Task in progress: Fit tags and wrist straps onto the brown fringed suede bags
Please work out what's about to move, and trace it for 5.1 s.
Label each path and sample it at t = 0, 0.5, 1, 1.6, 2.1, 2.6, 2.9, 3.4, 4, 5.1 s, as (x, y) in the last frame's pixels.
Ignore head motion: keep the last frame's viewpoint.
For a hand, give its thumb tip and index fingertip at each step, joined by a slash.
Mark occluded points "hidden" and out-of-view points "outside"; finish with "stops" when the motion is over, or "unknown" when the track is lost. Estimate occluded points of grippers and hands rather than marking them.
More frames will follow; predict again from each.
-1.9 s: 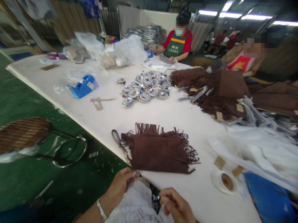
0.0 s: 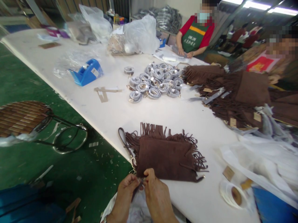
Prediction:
brown fringed suede bag: (166, 159) (166, 159) (166, 159) (166, 159) (166, 159) (166, 161) (166, 164) (166, 165) (165, 166) (163, 167)
small plastic-wrapped pull tab: (139, 187) (138, 190) (140, 190) (141, 190) (141, 192) (141, 194) (143, 196) (141, 198) (139, 204) (138, 210)
left hand: (140, 179)/(139, 184) (141, 181)/(142, 182) (143, 183)/(143, 183) (143, 183)/(143, 184) (143, 183)/(142, 187) (144, 188)/(145, 187) (146, 190)/(144, 191) (144, 191)/(140, 193) (142, 194)/(140, 193) (145, 197)/(148, 194)
right hand: (149, 183)/(145, 176) (150, 186)/(145, 184) (149, 186)/(149, 184) (155, 188)/(153, 186) (150, 187)/(147, 194) (146, 188)/(145, 193) (149, 191)/(147, 195) (146, 193)/(145, 197) (145, 195)/(144, 199) (145, 196)/(146, 200)

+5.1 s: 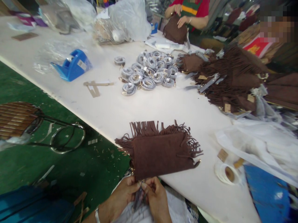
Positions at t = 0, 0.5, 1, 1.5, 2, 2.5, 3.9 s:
brown fringed suede bag: (161, 155) (162, 155) (163, 155) (164, 156) (165, 155) (164, 155) (165, 129)
small plastic-wrapped pull tab: (139, 196) (139, 193) (138, 195) (143, 193) (141, 200) (137, 196) (166, 164)
left hand: (144, 184)/(148, 182) (146, 183)/(147, 185) (144, 182)/(146, 184) (145, 184)/(146, 177) (142, 188)/(145, 190) (141, 204)/(137, 199) (134, 165)/(133, 164)
right hand: (144, 183)/(146, 187) (143, 181)/(146, 184) (145, 187)/(146, 186) (147, 185)/(144, 187) (156, 181)/(150, 177) (158, 171)/(155, 164) (164, 146)/(166, 135)

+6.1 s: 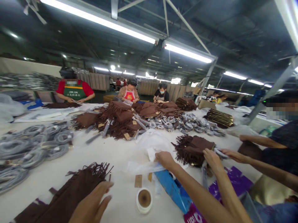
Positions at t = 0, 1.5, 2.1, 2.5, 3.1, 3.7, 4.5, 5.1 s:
brown fringed suede bag: (70, 198) (60, 222) (60, 222) (60, 222) (60, 222) (60, 222) (60, 222) outside
right hand: (156, 158)/(159, 160) outside unknown

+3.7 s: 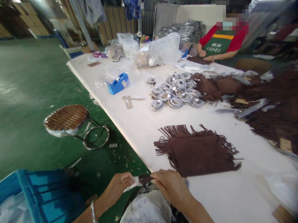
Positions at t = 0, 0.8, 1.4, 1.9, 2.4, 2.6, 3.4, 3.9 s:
brown fringed suede bag: (199, 154) (199, 154) (194, 156) (194, 157) (185, 164) (185, 164) (188, 161) (188, 161)
brown wrist strap with metal clasp: (146, 179) (148, 184) (151, 187) (155, 198) (146, 205) (146, 208) (149, 207) (148, 211)
long clear plastic sleeve: (130, 186) (139, 189) (136, 195) (155, 202) (147, 208) (148, 212) (149, 213) (146, 220)
left hand: (135, 179)/(134, 185) (142, 187)/(145, 187) (141, 193)/(139, 200) (168, 187)/(164, 196) (159, 195)/(154, 205) (162, 192)/(158, 202) (171, 188)/(167, 194) (164, 191)/(162, 202)
right hand: (155, 180)/(152, 180) (155, 182)/(154, 184) (173, 183)/(168, 179) (175, 180)/(170, 180) (177, 185)/(171, 180) (179, 185)/(172, 180) (175, 209)/(168, 204) (162, 202)/(160, 208)

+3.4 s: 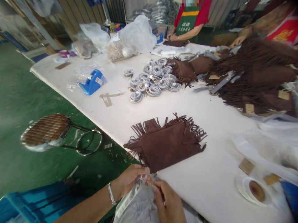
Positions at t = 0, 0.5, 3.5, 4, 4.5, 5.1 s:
long clear plastic sleeve: (131, 195) (130, 201) hidden hidden (135, 199) (135, 199)
left hand: (150, 169)/(148, 175) (143, 173)/(144, 183) unknown
right hand: (154, 185)/(150, 183) (145, 183)/(146, 188) unknown

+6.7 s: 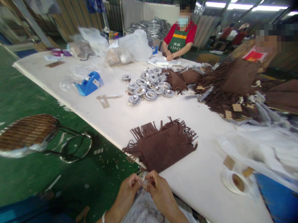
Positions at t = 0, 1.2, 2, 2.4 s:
brown wrist strap with metal clasp: (139, 190) (139, 197) (137, 198) (140, 193)
long clear plastic sleeve: (136, 195) (137, 201) (135, 202) (139, 196)
left hand: (143, 180)/(141, 187) (145, 181)/(144, 187) (145, 184)/(143, 185) (144, 180)/(143, 180)
right hand: (150, 186)/(147, 181) (149, 190)/(152, 188) (148, 186)/(147, 190) (148, 182)/(146, 185)

